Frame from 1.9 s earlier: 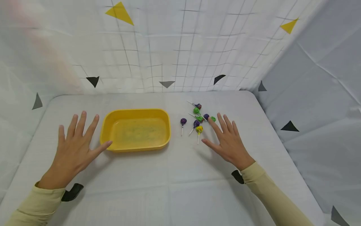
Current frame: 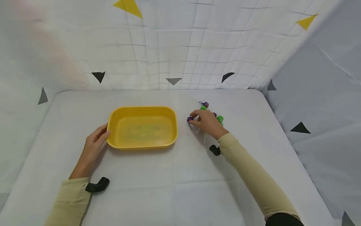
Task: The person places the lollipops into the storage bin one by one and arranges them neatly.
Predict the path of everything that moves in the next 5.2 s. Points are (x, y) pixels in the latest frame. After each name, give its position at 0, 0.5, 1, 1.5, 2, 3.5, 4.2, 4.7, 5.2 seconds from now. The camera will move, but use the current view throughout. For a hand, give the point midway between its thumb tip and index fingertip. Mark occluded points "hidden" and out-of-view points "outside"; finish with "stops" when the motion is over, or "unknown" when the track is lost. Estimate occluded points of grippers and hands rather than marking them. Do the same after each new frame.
purple lollipop: (190, 121) (189, 122) (189, 121) (188, 116) (176, 113) (131, 118) (121, 122) (118, 125) (118, 125)
right hand: (193, 120) (192, 121) (192, 120) (191, 115) (180, 112) (134, 118) (123, 121) (120, 122) (120, 122)

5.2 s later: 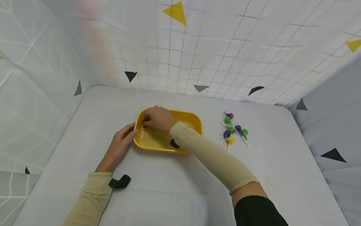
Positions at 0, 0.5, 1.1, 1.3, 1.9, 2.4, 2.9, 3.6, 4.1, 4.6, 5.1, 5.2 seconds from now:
right hand: (146, 122) (146, 123) (147, 123) (149, 123) (156, 119) (171, 115) (189, 115) (209, 119) (219, 125) (229, 129) (232, 133) (231, 134)

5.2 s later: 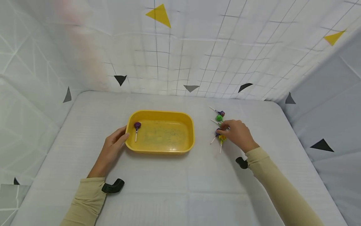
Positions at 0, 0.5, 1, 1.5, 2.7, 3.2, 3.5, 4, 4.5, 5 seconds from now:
purple lollipop: (217, 134) (217, 134) (217, 133) (217, 133) (206, 120) (198, 117) (192, 116) (182, 117) (171, 120) (164, 121)
right hand: (222, 131) (220, 133) (220, 133) (219, 132) (208, 120) (199, 116) (193, 116) (183, 118) (173, 121) (166, 122)

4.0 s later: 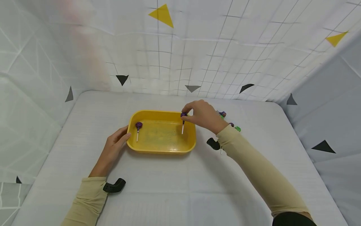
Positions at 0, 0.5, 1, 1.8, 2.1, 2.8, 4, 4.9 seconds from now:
purple lollipop: (184, 117) (174, 119) (167, 120) (156, 122) (153, 123) (147, 125) (145, 127) (145, 127)
right hand: (185, 118) (175, 120) (168, 121) (157, 123) (154, 124) (148, 126) stops

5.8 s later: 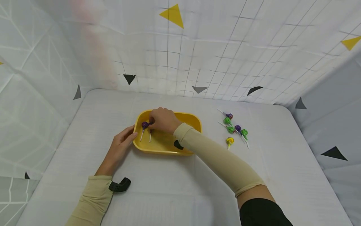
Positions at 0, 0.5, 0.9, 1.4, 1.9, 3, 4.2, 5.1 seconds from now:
right hand: (153, 127) (153, 126) (153, 127) (153, 127) (153, 126) (153, 126) (166, 123) (187, 123)

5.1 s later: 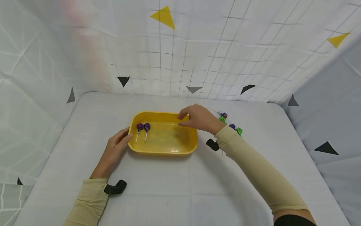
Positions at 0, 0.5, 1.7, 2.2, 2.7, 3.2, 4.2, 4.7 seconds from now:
right hand: (182, 123) (193, 124) (220, 119) (229, 120) (233, 124) (234, 126) stops

